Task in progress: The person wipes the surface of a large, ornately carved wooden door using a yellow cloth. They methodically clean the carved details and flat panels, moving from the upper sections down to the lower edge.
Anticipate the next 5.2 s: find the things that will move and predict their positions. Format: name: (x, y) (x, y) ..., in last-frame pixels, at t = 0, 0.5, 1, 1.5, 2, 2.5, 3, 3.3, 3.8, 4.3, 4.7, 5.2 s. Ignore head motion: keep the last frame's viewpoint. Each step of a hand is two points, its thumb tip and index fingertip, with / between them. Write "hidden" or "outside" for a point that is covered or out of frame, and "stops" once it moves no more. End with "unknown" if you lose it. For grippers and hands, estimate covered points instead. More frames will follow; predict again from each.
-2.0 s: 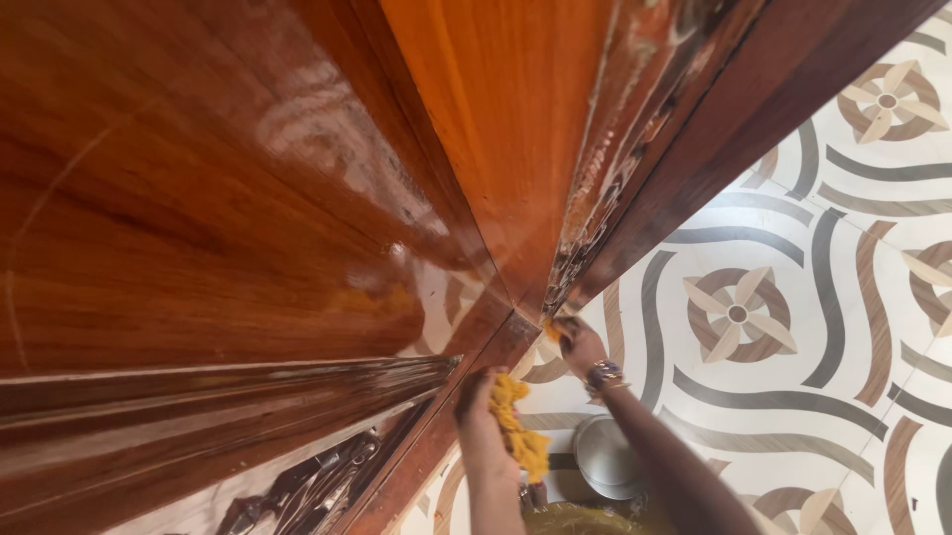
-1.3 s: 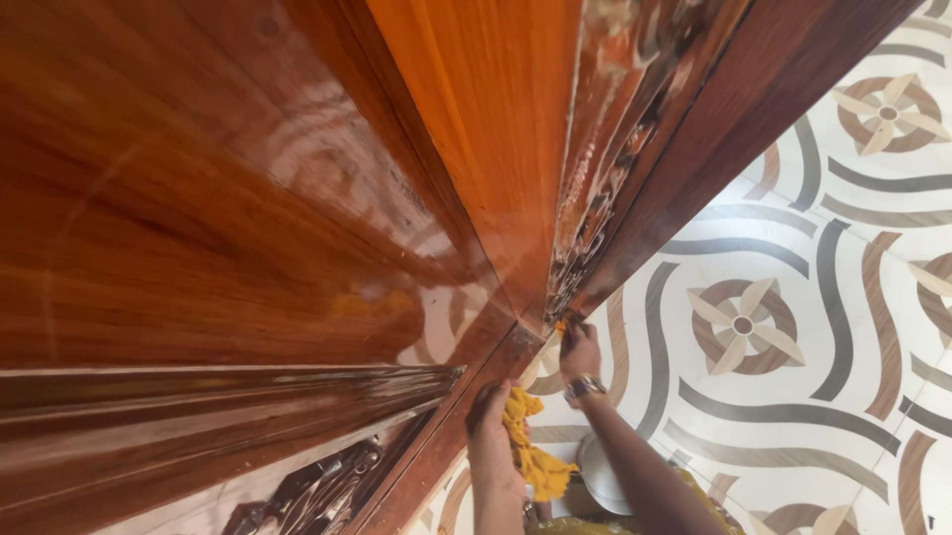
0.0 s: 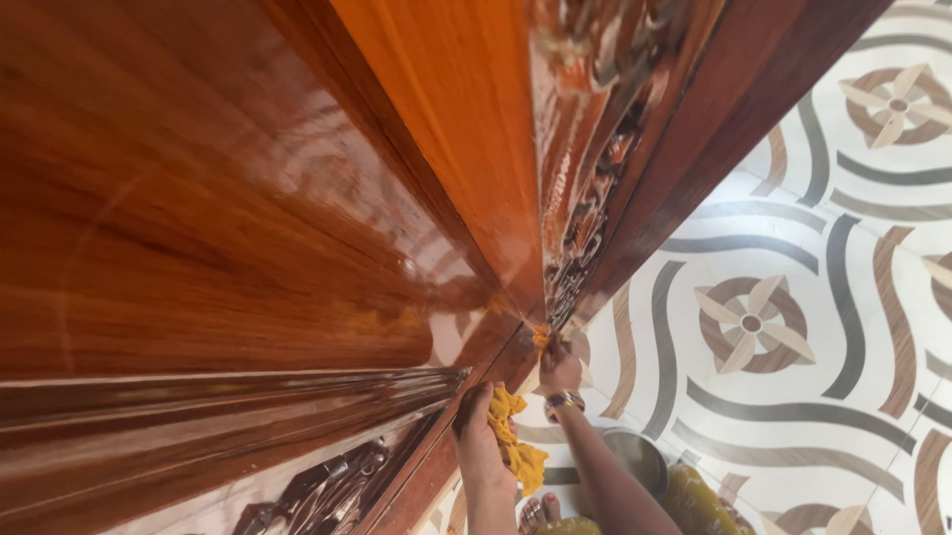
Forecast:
large crumpled yellow cloth: (513, 440) (511, 448) (513, 449) (516, 448) (512, 449) (496, 449) (501, 453) (491, 454) (495, 453) (506, 454) (513, 455) (514, 463)
small yellow cloth wad: (541, 337) (557, 332) (564, 338) (537, 374) (535, 346) (553, 357) (520, 343) (535, 341) (535, 345) (528, 342) (581, 312) (546, 346)
left hand: (486, 387)/(496, 386) (478, 394)/(489, 391) (481, 395)/(492, 392) (486, 393)/(496, 389) (483, 393)/(491, 389) (464, 390)/(474, 388) (468, 395)/(476, 390) (459, 397)/(464, 392) (465, 394)/(473, 391) (473, 396)/(482, 393) (481, 397)/(491, 394) (486, 399)/(497, 399)
right hand: (546, 348)/(549, 335) (565, 331)/(572, 308) (569, 341)/(572, 325) (551, 366)/(543, 352) (553, 337)/(551, 338) (565, 353)/(562, 351) (542, 334)/(533, 336) (551, 337)/(547, 335) (555, 333)/(552, 334) (561, 327)/(550, 329) (563, 337)/(569, 338) (566, 338)/(569, 323)

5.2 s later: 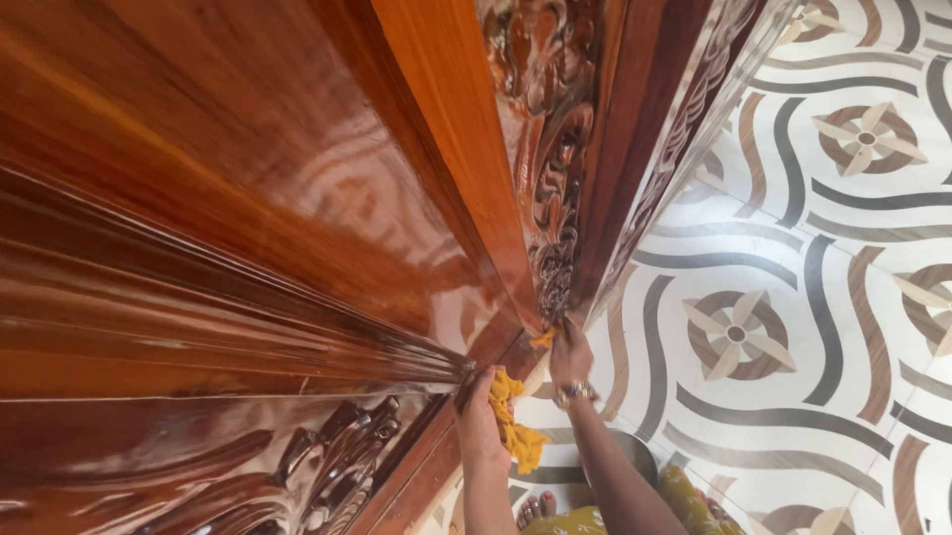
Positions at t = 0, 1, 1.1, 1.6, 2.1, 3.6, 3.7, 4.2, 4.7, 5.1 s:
large crumpled yellow cloth: (513, 422) (543, 407) (541, 406) (544, 401) (518, 407) (578, 404) (586, 403) (610, 386) (630, 400) (586, 387)
small yellow cloth wad: (544, 339) (549, 316) (551, 316) (550, 314) (539, 338) (581, 302) (594, 281) (591, 284) (625, 272) (611, 269)
left hand: (488, 369)/(498, 370) (519, 360)/(529, 360) (515, 358)/(525, 361) (522, 357)/(532, 357) (497, 364)/(505, 365) (562, 355)/(571, 358) (570, 356)/(579, 358) (598, 354)/(601, 352) (608, 364)/(613, 364) (557, 353)/(562, 349)
right hand: (562, 331)/(564, 318) (551, 326)/(555, 312) (554, 328)/(558, 316) (549, 326)/(552, 316) (552, 324)/(550, 319) (589, 305)/(586, 290) (586, 295)/(588, 280) (594, 286)/(594, 273) (605, 293)/(620, 259) (606, 277)/(613, 262)

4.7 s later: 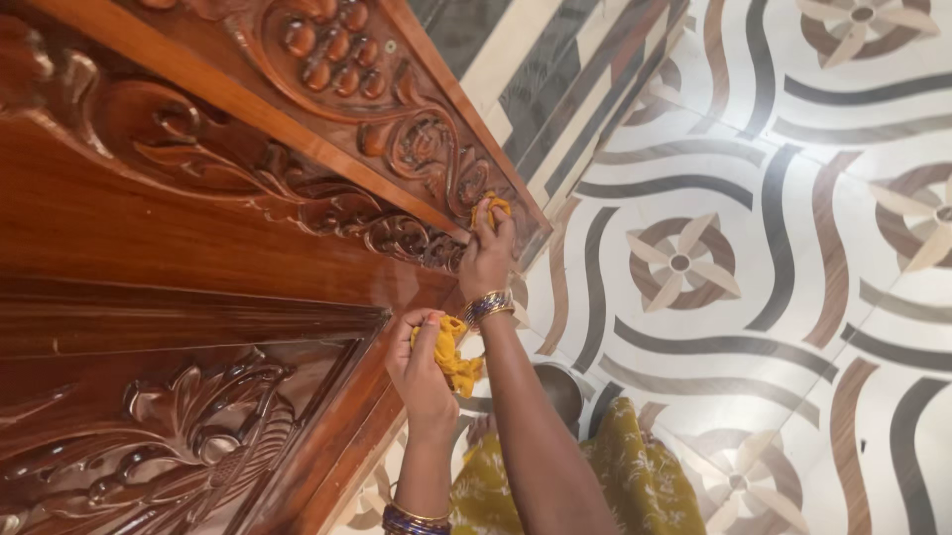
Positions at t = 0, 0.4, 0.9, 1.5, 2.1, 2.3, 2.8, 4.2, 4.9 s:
large crumpled yellow cloth: (454, 354) (426, 342) (412, 342) (403, 331) (393, 329) (383, 330) (408, 336) stops
small yellow cloth wad: (494, 210) (458, 211) (439, 204) (402, 206) (410, 198) (419, 204) (407, 199) (425, 210) (444, 185)
left hand: (430, 319)/(436, 318) (394, 311)/(401, 305) (394, 297)/(406, 296) (382, 292)/(391, 287) (360, 296)/(374, 291) (348, 294)/(369, 288) (382, 296)/(395, 292) stops
right hand: (477, 235)/(482, 197) (456, 221)/(457, 203) (442, 208)/(443, 194) (405, 226)/(405, 208) (400, 224)/(405, 199) (418, 226)/(411, 210) (410, 216)/(408, 196) (421, 224)/(417, 206) (437, 210)/(430, 185)

